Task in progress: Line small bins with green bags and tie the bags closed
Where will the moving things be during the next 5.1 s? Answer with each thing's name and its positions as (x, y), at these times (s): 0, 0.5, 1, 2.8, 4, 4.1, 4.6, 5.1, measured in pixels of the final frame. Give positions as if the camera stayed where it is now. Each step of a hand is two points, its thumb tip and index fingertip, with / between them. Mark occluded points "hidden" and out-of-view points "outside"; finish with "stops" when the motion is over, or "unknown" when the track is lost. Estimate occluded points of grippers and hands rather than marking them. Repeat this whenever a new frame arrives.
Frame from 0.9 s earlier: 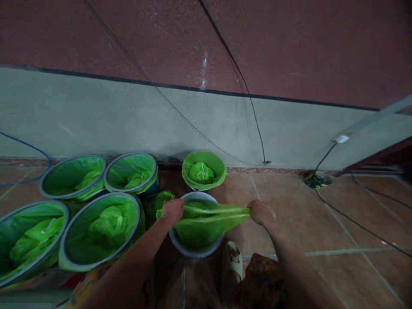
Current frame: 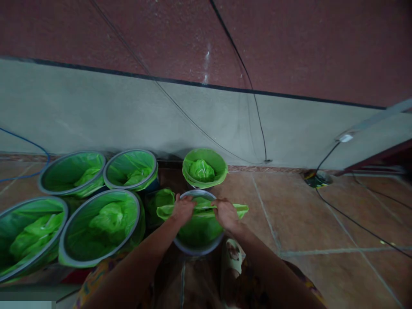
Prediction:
right hand: (216, 209)/(211, 206) (207, 210)/(206, 205) (210, 200)/(207, 201) (208, 204)/(203, 199) (220, 185)/(221, 175) (218, 186)/(218, 176) (219, 193)/(215, 183) (204, 207)/(197, 202)

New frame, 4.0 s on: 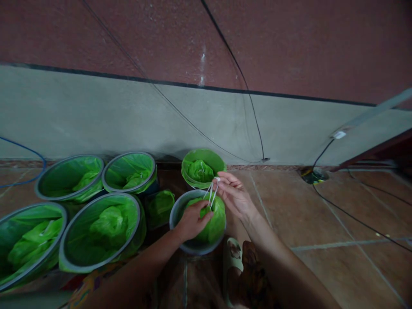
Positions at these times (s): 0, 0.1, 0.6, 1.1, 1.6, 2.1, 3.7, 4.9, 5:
green drawstring bag: (209, 223) (209, 221) (199, 220) (203, 228) (200, 227) (200, 225) (200, 222) (199, 227) (200, 226)
left hand: (211, 212)/(212, 207) (211, 210)/(213, 211) (192, 197)/(194, 203) (205, 209)/(208, 211) (198, 199)/(199, 211) (198, 209)/(200, 211) (173, 183)/(175, 187) (196, 203)/(198, 200) (203, 207)/(203, 207)
right hand: (219, 184)/(219, 175) (217, 186)/(217, 176) (218, 192)/(214, 183) (204, 207)/(197, 202) (205, 209)/(201, 211) (214, 209)/(209, 211) unknown

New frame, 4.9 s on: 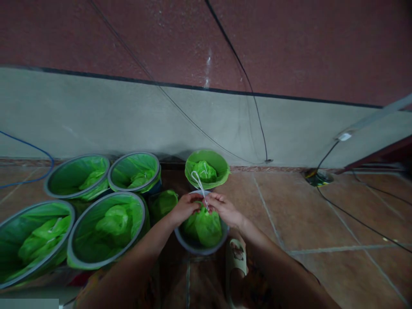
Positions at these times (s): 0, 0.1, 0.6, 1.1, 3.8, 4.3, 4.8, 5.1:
green drawstring bag: (204, 227) (207, 227) (211, 218) (213, 224) (186, 242) (98, 176) (150, 161) (142, 164)
left hand: (201, 203)/(202, 200) (208, 207)/(207, 208) (199, 193)/(197, 197) (209, 205)/(206, 212) (205, 198)/(205, 204) (151, 172)/(153, 171) (138, 174)/(139, 173) (131, 171)/(132, 170)
right hand: (205, 197)/(206, 207) (207, 196)/(207, 205) (217, 186)/(218, 196) (207, 195)/(207, 200) (197, 224)/(199, 200) (193, 176)/(195, 172) (173, 184)/(174, 176) (172, 197)/(171, 197)

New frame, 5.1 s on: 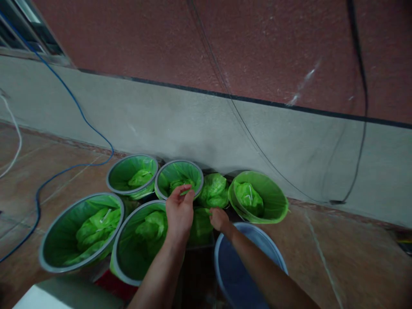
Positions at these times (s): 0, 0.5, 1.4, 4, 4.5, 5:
green drawstring bag: (201, 225) (199, 218) (211, 217) outside outside outside
left hand: (194, 190)/(192, 187) (193, 191)/(191, 188) (182, 204)/(189, 199) (253, 272)/(242, 256) (267, 294)/(277, 290) outside
right hand: (213, 218)/(210, 215) (211, 201)/(209, 199) (250, 214)/(249, 191) outside/(345, 290) outside/(314, 294) (362, 303)/(341, 288)

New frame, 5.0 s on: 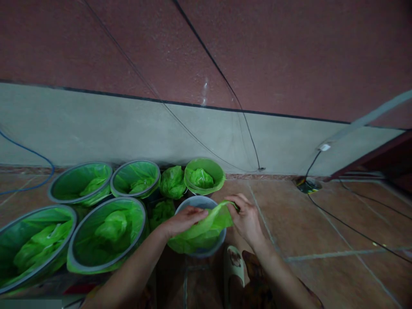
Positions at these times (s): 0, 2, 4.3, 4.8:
green drawstring bag: (203, 230) (208, 215) hidden (190, 234)
left hand: (209, 215)/(207, 225) (169, 195)/(164, 196) unknown
right hand: (229, 203)/(223, 201) (274, 198)/(271, 194) unknown

